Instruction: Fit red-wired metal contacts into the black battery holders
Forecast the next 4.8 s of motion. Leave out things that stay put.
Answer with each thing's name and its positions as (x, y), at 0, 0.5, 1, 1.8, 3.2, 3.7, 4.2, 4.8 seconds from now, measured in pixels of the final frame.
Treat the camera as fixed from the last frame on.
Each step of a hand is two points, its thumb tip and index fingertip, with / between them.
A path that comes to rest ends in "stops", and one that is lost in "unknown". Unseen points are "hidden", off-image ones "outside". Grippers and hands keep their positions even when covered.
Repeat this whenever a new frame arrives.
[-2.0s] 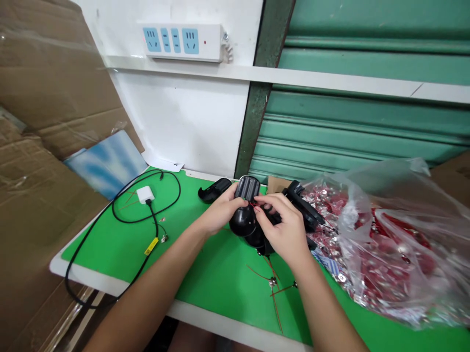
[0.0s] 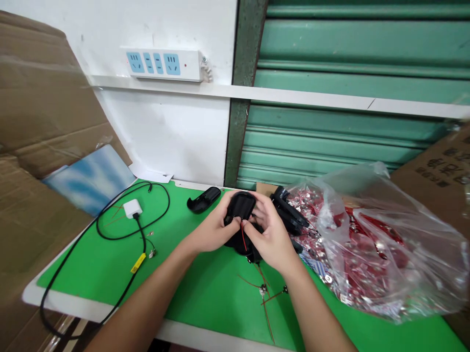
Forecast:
left hand: (244, 216)/(247, 194) (245, 214)/(248, 195) (238, 216)/(246, 197) (248, 218)/(248, 196) outside unknown
right hand: (243, 219)/(246, 194) (243, 218)/(246, 193) (243, 220)/(244, 193) (248, 210)/(247, 193) (254, 209)/(258, 196) (258, 205)/(263, 194) (267, 203)/(267, 192) (272, 197)/(259, 195)

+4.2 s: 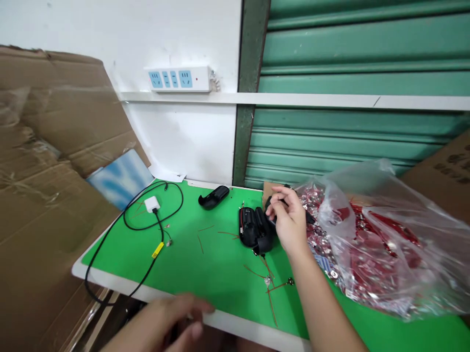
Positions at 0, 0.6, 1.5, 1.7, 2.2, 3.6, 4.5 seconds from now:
black battery holder: (248, 226) (249, 228) (243, 217) (240, 202) (251, 202) (267, 192) (264, 194)
right hand: (271, 200)/(272, 190) (276, 193)/(264, 192) (276, 196)/(262, 197) (263, 203)/(256, 190) (275, 192)/(265, 193) (289, 190)/(286, 193) (284, 190)/(280, 193)

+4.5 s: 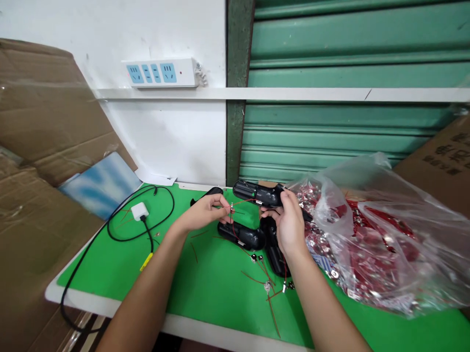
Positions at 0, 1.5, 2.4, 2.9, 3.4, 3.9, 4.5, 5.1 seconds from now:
black battery holder: (258, 195) (249, 199) (253, 206) (248, 212) (235, 194) (242, 212) stops
red-wired metal contact: (236, 205) (235, 207) hidden hidden hidden (245, 200) (240, 187) (235, 186)
left hand: (236, 210)/(227, 211) (221, 214)/(232, 213) (226, 191)/(258, 234) (226, 188)/(247, 229) (231, 189)/(233, 181) (226, 192)/(242, 201) (247, 202)/(252, 197) (248, 199)/(251, 204)
right hand: (279, 190)/(276, 192) (268, 193)/(265, 192) (279, 191)/(266, 194) (270, 190)/(257, 194) (263, 194)/(256, 192) (254, 202)/(259, 193) (249, 200)/(258, 202) (249, 202)/(257, 202)

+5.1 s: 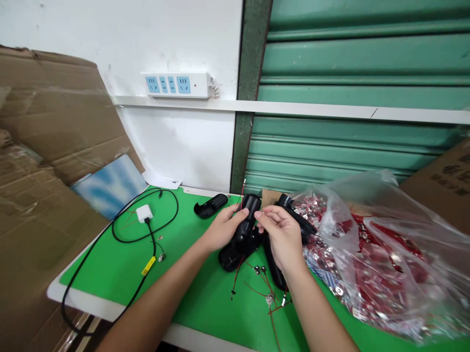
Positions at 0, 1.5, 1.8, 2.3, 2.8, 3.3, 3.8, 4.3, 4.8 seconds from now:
left hand: (254, 208)/(255, 213) (242, 206)/(251, 205) (243, 206)/(253, 206) (242, 207)/(252, 209) (241, 209)/(248, 205) (243, 219)/(252, 204) (246, 221)/(255, 206) (244, 223)/(254, 209) (247, 219)/(255, 206)
right hand: (254, 211)/(262, 211) (250, 221)/(247, 200) (251, 222)/(248, 200) (250, 222)/(246, 202) (248, 222)/(244, 205) (253, 220)/(253, 208) (255, 216)/(252, 208) (251, 218)/(251, 208) (252, 221)/(255, 194)

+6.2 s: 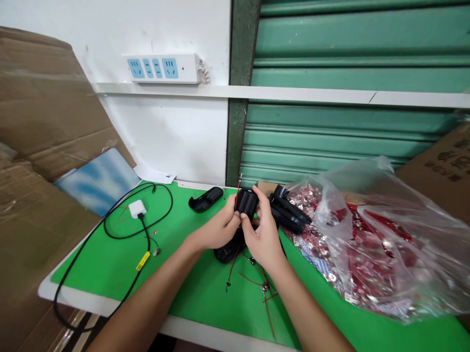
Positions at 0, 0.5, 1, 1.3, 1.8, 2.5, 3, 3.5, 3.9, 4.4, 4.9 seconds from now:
black battery holder: (245, 208) (242, 208) (223, 197) (224, 195) (231, 198) (231, 200) (237, 205) (241, 203) stops
black battery holder: (269, 260) (269, 260) (269, 260) (269, 260) (269, 244) (272, 263) stops
red-wired metal contact: (238, 191) (236, 190) (210, 175) (209, 177) (217, 182) (225, 180) (233, 183) (239, 190) stops
red-wired metal contact: hidden (252, 261) (252, 261) (252, 261) (252, 261) (250, 213) (251, 206) (248, 212) stops
left hand: (242, 211)/(250, 198) (239, 211)/(248, 197) (223, 193)/(224, 180) (227, 193)/(224, 181) (231, 195)/(230, 183) (227, 188)/(234, 194) (233, 193)/(242, 196) (235, 196)/(243, 207) (237, 197)/(247, 206) (239, 198)/(246, 208) (238, 201)/(246, 208)
right hand: (243, 214)/(251, 185) (242, 214)/(250, 185) (259, 205)/(265, 186) (262, 211)/(254, 196) (261, 268)/(262, 266) (252, 212)/(252, 218) (253, 210)/(252, 212) (251, 213)/(250, 217) (252, 211)/(251, 216) (251, 211)/(250, 215) (249, 212)/(247, 215)

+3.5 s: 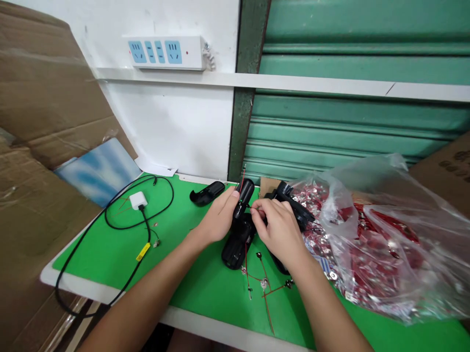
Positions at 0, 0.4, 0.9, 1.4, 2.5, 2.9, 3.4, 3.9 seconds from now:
red-wired metal contact: (242, 184) (244, 184) (245, 185) (245, 182) (230, 186) stops
red-wired metal contact: (250, 207) (250, 207) (248, 208) (247, 209) (250, 227) stops
left hand: (238, 190)/(245, 202) (240, 191)/(249, 201) (241, 193)/(249, 203) (240, 195)/(249, 203) (249, 207)/(251, 194) stops
right hand: (253, 208)/(252, 212) (254, 206)/(253, 211) (253, 206)/(253, 211) (251, 207)/(249, 211) (252, 212)/(257, 181) (252, 211)/(255, 184) stops

